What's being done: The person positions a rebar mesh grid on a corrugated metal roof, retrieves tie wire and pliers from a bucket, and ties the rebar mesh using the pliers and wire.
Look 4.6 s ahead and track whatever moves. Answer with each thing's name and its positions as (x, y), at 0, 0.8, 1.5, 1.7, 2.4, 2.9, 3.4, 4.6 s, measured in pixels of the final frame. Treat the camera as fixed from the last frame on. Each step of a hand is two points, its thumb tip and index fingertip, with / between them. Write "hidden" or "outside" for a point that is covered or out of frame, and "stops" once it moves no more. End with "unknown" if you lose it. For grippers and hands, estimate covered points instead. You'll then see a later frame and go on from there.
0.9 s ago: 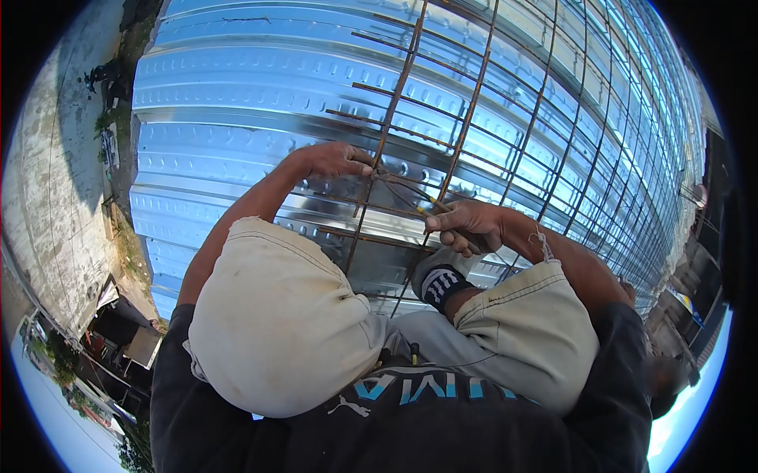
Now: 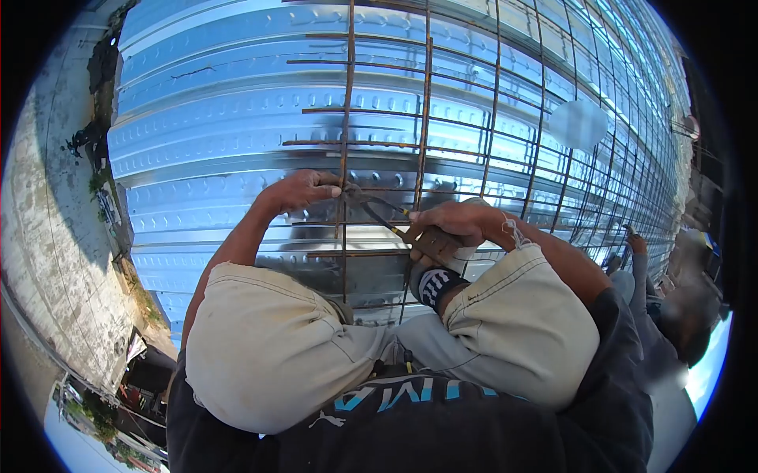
metal pliers with yellow-trimmed handles: (393, 219) (408, 202) (400, 224) (398, 220) (394, 216) (394, 216) (396, 204) (399, 220)
left hand: (341, 193)/(343, 186) (351, 194)/(351, 191) (353, 193)/(353, 189) (347, 192)/(349, 188) (344, 192)/(348, 189) (345, 192)/(349, 189) (341, 190)/(347, 188) (320, 167)/(311, 157)
right hand: (416, 214)/(408, 242) (419, 223)/(434, 215) (419, 269)/(417, 267) (419, 249)/(425, 214) (419, 209)/(413, 245) (403, 249)/(412, 247) (413, 224)/(431, 203) (416, 221)/(407, 238)

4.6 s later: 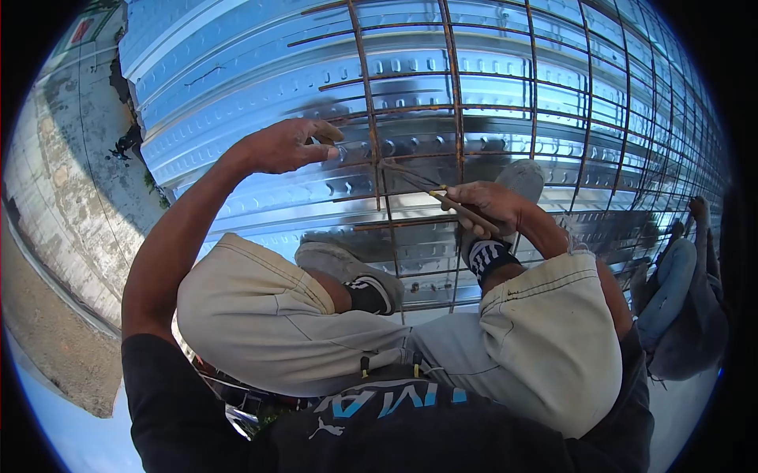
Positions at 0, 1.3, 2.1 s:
metal pliers with yellow-trimmed handles: (436, 192) (499, 125) (288, 9)
left hand: (339, 152)/(334, 137) (448, 139)/(429, 126) (353, 238)/(337, 232)
right hand: (453, 192)/(447, 210) (502, 156)/(506, 153) (319, 31)/(306, 9)

